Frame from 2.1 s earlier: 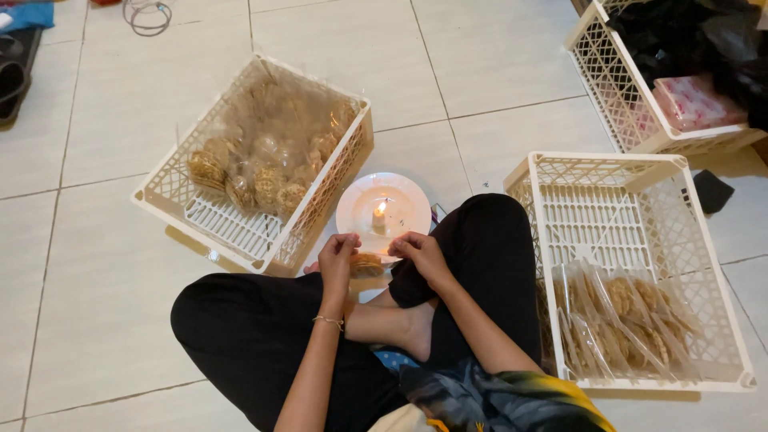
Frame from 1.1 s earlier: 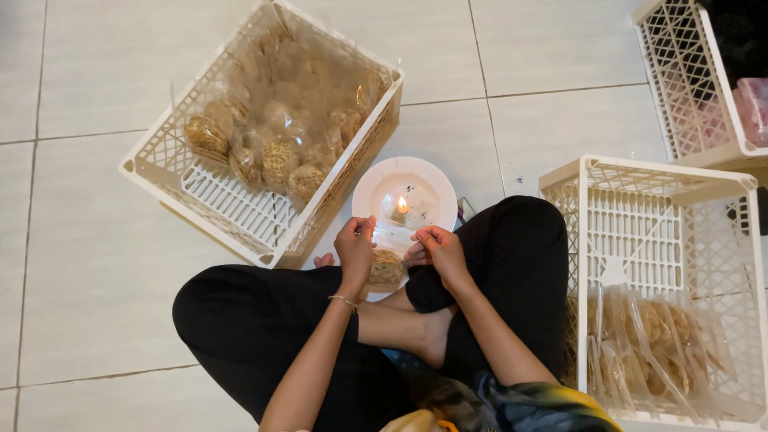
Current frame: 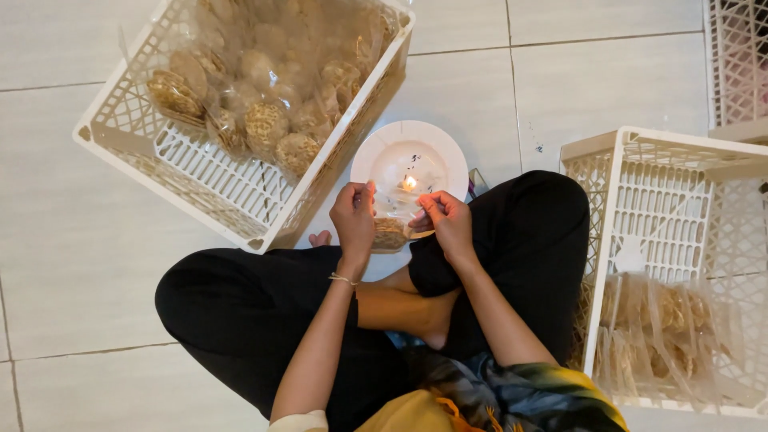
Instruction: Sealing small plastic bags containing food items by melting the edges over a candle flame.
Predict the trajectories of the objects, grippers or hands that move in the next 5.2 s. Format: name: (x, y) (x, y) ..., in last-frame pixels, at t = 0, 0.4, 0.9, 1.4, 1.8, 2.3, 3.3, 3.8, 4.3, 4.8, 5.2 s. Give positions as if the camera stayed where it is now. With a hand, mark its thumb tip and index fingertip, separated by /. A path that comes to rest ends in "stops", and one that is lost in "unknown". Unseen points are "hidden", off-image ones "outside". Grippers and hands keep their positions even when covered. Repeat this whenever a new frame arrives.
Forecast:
small clear plastic bag of round crackers: (390, 227) (390, 227) (392, 226) (394, 226) (392, 229) (389, 237) (403, 262) (405, 257) (409, 256) (401, 254) (400, 247)
left hand: (369, 186)/(375, 196) (369, 185)/(375, 197) (370, 184)/(376, 196) (374, 182)/(378, 194) (374, 184)/(378, 197) (376, 197)/(379, 208) (400, 229)/(401, 233) (407, 229)/(404, 230) (412, 234)/(407, 227) (400, 228)/(397, 229) (395, 225)/(394, 224)
right hand: (424, 198)/(419, 205) (425, 197)/(419, 204) (428, 195)/(421, 203) (432, 195)/(425, 202) (429, 200)/(423, 211) (413, 215)/(418, 206) (422, 255)/(410, 245) (425, 248)/(414, 238) (421, 249)/(410, 239) (411, 243)/(416, 236) (409, 236)/(415, 224)

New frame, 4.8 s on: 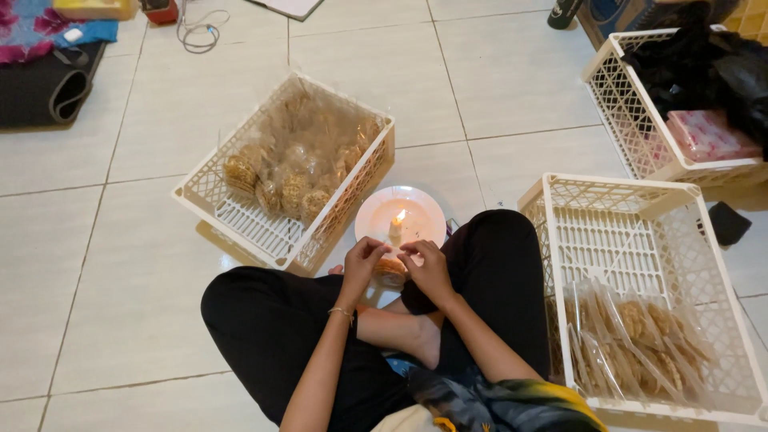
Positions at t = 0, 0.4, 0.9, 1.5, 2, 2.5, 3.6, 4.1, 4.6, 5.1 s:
left hand: (390, 247)/(388, 248) (386, 244)/(385, 244) (378, 242)/(379, 245) (388, 244)/(389, 245) (395, 247)/(393, 244) (380, 230)/(379, 235) (371, 224)/(377, 231) stops
right hand: (398, 257)/(401, 249) (398, 258)/(402, 249) (405, 257)/(405, 257) (408, 254)/(408, 257) (407, 252)/(407, 257) (417, 233)/(411, 231) (415, 232)/(409, 239) stops

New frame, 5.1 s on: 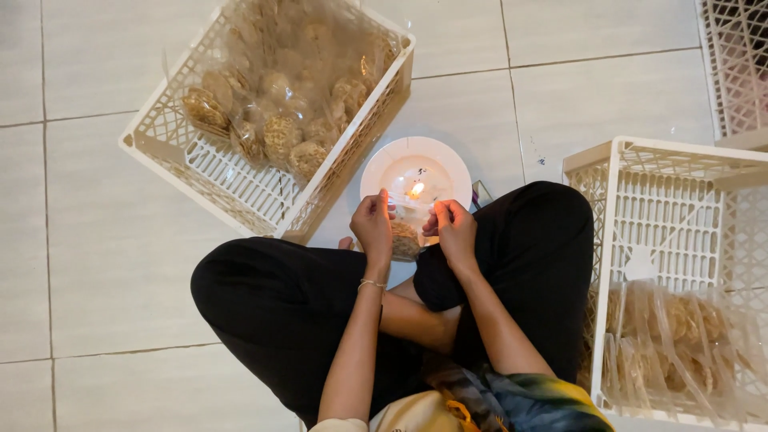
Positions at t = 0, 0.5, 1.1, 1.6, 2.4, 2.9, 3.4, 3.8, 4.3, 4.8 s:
small clear plastic bag of round crackers: (407, 233) (406, 234) (406, 235) (403, 237) (411, 250) (412, 250) (411, 245) (401, 241) (402, 245) (405, 246)
left hand: (383, 192)/(390, 203) (385, 192)/(392, 201) (387, 192)/(395, 201) (384, 194)/(392, 205) (410, 213)/(411, 223) (412, 218)/(416, 224) (408, 217)/(411, 222) (391, 208)/(397, 216) stops
right hand: (439, 206)/(429, 214) (439, 205)/(430, 214) (442, 207)/(432, 213) (429, 214)/(429, 212) (419, 233)/(424, 220) (422, 229)/(424, 229) (418, 225)/(422, 224) (423, 226)/(425, 226) (432, 222)/(430, 228) (434, 218)/(430, 225)

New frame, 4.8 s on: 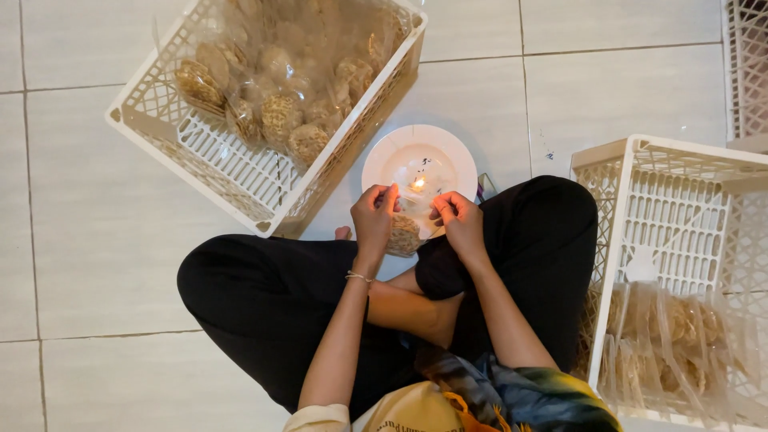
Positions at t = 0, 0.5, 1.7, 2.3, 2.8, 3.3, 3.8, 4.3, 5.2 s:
left hand: (395, 187)/(399, 198) (395, 187)/(398, 196) (399, 188)/(404, 196) (399, 187)/(402, 197) (417, 202)/(415, 212) (421, 207)/(418, 215) stops
right hand: (437, 201)/(432, 208) (437, 199)/(432, 207) (442, 202)/(436, 210) (437, 201)/(433, 211) (425, 210)/(427, 206) (429, 212)/(429, 208) (432, 217)/(433, 198) (434, 218)/(438, 195) (427, 216)/(428, 212)

